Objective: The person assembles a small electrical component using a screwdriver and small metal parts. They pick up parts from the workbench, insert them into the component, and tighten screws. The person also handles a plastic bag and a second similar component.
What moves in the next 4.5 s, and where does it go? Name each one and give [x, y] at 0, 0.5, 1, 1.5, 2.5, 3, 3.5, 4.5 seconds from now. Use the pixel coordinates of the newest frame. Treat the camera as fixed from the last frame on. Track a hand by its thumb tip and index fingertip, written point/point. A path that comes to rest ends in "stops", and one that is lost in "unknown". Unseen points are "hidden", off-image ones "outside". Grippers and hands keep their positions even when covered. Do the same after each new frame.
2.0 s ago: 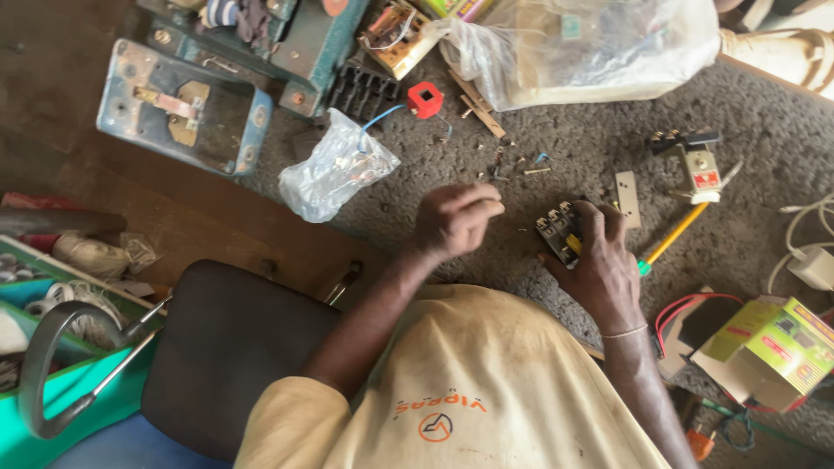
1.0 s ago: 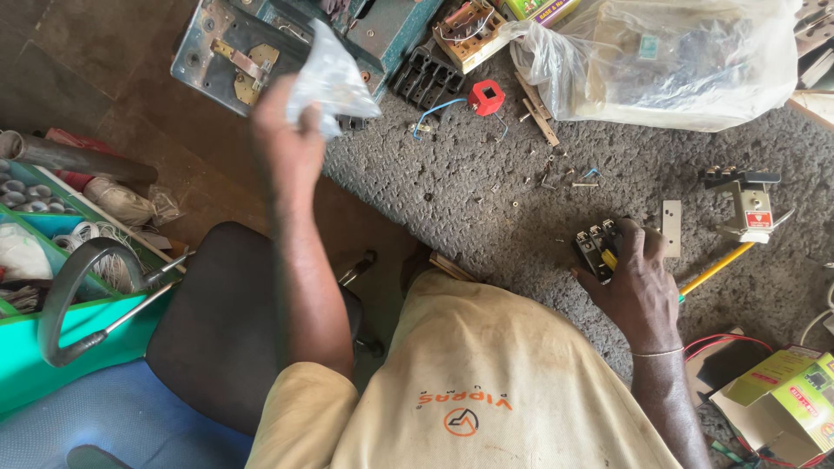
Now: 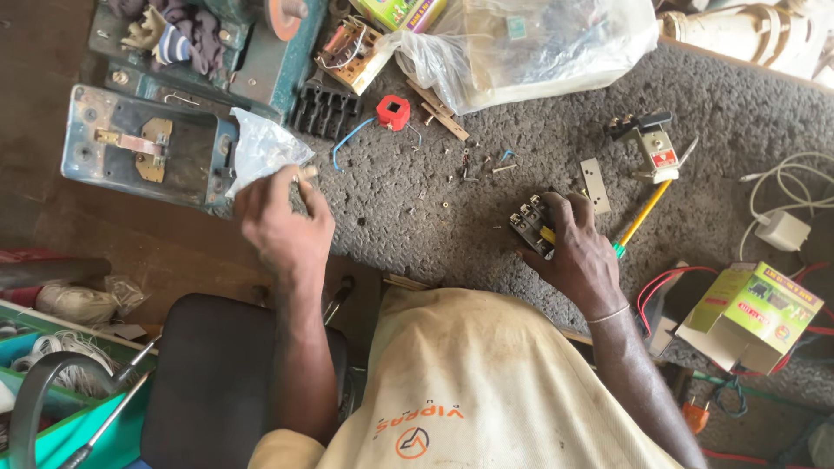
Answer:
black terminal block with metal contacts: [536, 224] [524, 247] [514, 255] [509, 256] [484, 262] [484, 258] [484, 256] [487, 251]
small yellow screwdriver: [547, 236] [542, 256] [534, 269] [529, 271] [537, 201] [508, 127] [475, 161] [544, 202]
small metal contact strip: [306, 172] [460, 243] [492, 227] [490, 226] [466, 240] [466, 237] stops
left hand: [302, 185]/[301, 171] [458, 238]/[462, 231] [489, 221]/[478, 219] [492, 224]/[477, 220] [473, 252]/[453, 218] [472, 250]/[457, 223] [472, 248]/[458, 221] [472, 242]/[456, 219]
right hand: [522, 257]/[552, 194] [511, 278]/[534, 209] [510, 287]/[529, 217] [509, 289]/[523, 215] [499, 206]/[507, 168] [491, 119]/[499, 121] [457, 166]/[458, 162] [533, 216]/[529, 190]

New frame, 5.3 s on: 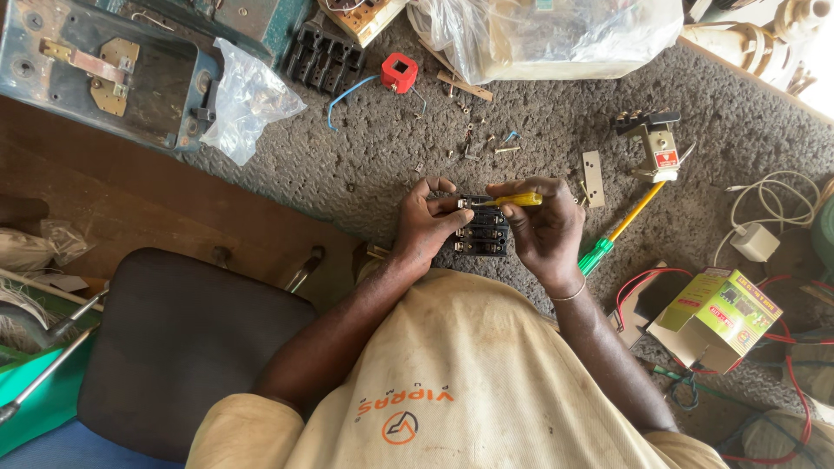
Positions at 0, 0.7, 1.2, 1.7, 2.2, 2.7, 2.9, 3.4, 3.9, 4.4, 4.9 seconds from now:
small yellow screwdriver: [513, 201] [509, 198] [495, 197] [503, 206] [496, 205] [491, 197] [496, 200] [489, 201] [500, 202] [564, 225] [518, 230]
small metal contact strip: [464, 203] [465, 203] [465, 202] [465, 203] [463, 204] [463, 202] [463, 202] [460, 200] [462, 205] [476, 198] [488, 203]
left hand: [468, 213]/[454, 191] [468, 213]/[454, 190] [468, 212]/[454, 189] [467, 211]/[445, 184] [466, 212]/[442, 187] [465, 211]/[444, 188] [466, 211]/[444, 188] [465, 210]/[444, 194] [467, 212]/[444, 205] [476, 210]/[461, 188] [485, 217]/[475, 191]
right hand: [504, 204]/[519, 189] [497, 195]/[515, 182] [490, 204]/[511, 177] [483, 199]/[505, 188] [481, 209]/[497, 190] [478, 205]/[492, 180] [483, 201]/[497, 186] [490, 210]/[482, 193] [490, 196]/[501, 187] [539, 233]/[539, 205] [487, 262]/[503, 185]

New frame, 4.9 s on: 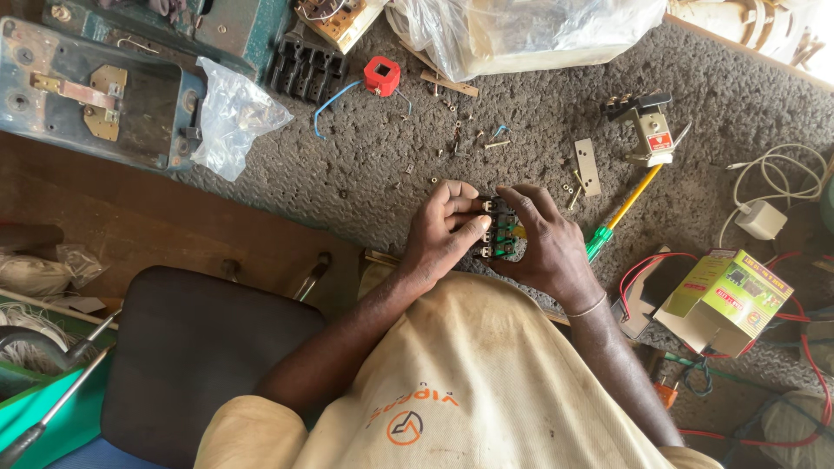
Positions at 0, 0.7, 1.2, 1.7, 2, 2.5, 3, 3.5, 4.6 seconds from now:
black terminal block with metal contacts: [496, 227] [503, 224] [534, 252] [538, 256] [539, 259] [538, 256] [495, 229] [468, 222] [466, 222]
small yellow screwdriver: [519, 231] [536, 236] [579, 251] [579, 252] [580, 255] [582, 252] [518, 237] [522, 222] [501, 217]
small metal contact strip: [487, 206] hidden hidden hidden hidden hidden hidden [454, 199] [454, 195]
left hand: [484, 220]/[474, 195] [488, 225]/[478, 185] [517, 245]/[510, 194] [518, 259]/[506, 199] [515, 269]/[506, 202] [506, 261]/[502, 201] [495, 243]/[480, 217] [465, 228]/[452, 196] [466, 209]/[467, 203]
right hand: [491, 265]/[500, 187] [488, 268]/[514, 185] [541, 303]/[551, 194] [550, 308]/[547, 191] [553, 309]/[546, 195] [549, 308]/[546, 193] [484, 267]/[507, 190] [511, 233]/[509, 203] [500, 221]/[503, 221]

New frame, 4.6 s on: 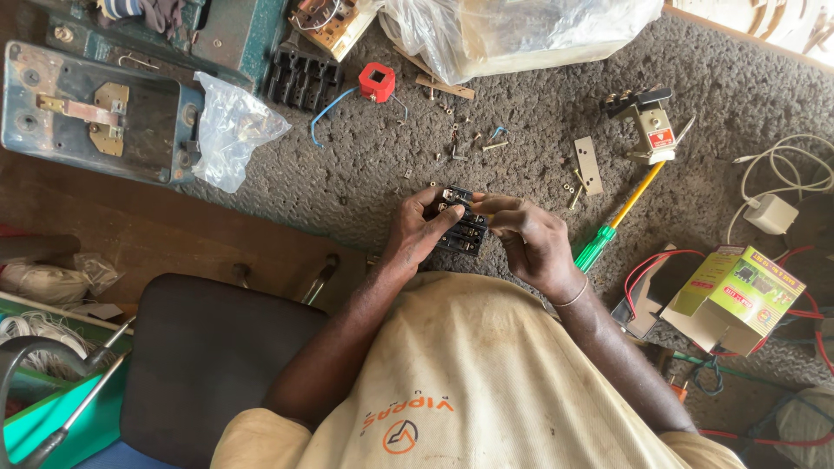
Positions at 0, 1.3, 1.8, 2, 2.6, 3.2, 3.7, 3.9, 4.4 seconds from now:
small yellow screwdriver: [493, 218] hidden [479, 197] [463, 202] [470, 191] [467, 205] [499, 193] [490, 192] [484, 194]
right hand: [492, 221]/[495, 222] [465, 220]/[450, 202] [466, 198]/[486, 192] [473, 208]/[478, 206] [469, 194]/[482, 184] [456, 212]/[465, 188] [489, 198]/[503, 174] [481, 194]/[493, 172] [476, 197]/[487, 173]

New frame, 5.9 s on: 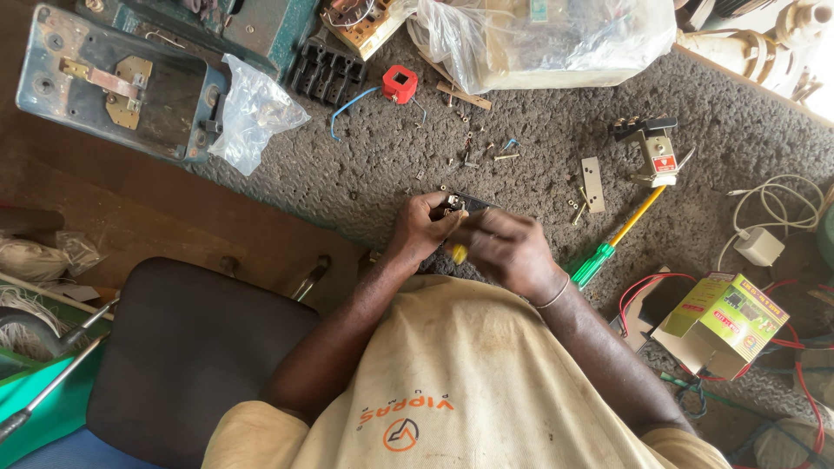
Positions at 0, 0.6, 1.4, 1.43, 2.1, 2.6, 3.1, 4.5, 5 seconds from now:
black terminal block with metal contacts: [467, 219] [467, 228] [465, 227] [466, 227] [467, 226] [464, 218] [503, 192] [445, 220] [445, 220]
small yellow screwdriver: [459, 251] [481, 200] [480, 193] [480, 192] [486, 185] [531, 161] [543, 154] stops
small metal contact strip: [455, 201] [455, 200] [452, 199] [453, 198] [454, 199] [449, 190] hidden [397, 178] [453, 171]
left hand: [462, 213]/[453, 219] [464, 215]/[459, 216] [463, 216]/[464, 210] [463, 216]/[463, 210] [464, 215]/[461, 212] [462, 204]/[459, 199] [498, 205]/[502, 187] [384, 174]/[384, 191] [405, 162]/[399, 149]
right hand: [463, 251]/[452, 236] [472, 202]/[480, 179] [474, 191]/[470, 175] [475, 196]/[471, 177] [491, 185]/[486, 165] [512, 159]/[521, 132] [540, 186]/[506, 185] [515, 192]/[526, 174] [507, 183]/[518, 167]

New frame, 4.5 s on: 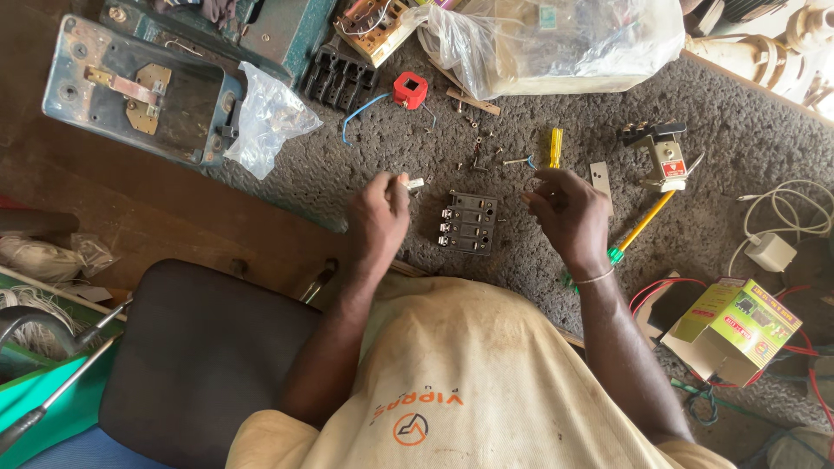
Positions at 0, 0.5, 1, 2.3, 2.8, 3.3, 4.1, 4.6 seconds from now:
small clear plastic bag: [268, 121] [268, 121] [268, 121] [533, 256] [548, 240] [557, 244] [588, 249] [615, 250]
small metal contact strip: [413, 184] [467, 177] stops
left hand: [401, 179]/[400, 195] [422, 166]/[416, 154] [268, 169]/[202, 116] [587, 255]/[564, 249] [580, 248]/[563, 236] [548, 243]/[550, 232] [586, 248]/[601, 242] [542, 215]/[550, 205]
right hand: [528, 196]/[539, 179] [520, 187]/[531, 171] [491, 134]/[487, 122] [609, 283]/[624, 258] [571, 279]/[624, 251] [601, 269]/[623, 260] [561, 298]/[568, 282] [640, 275]/[641, 212]

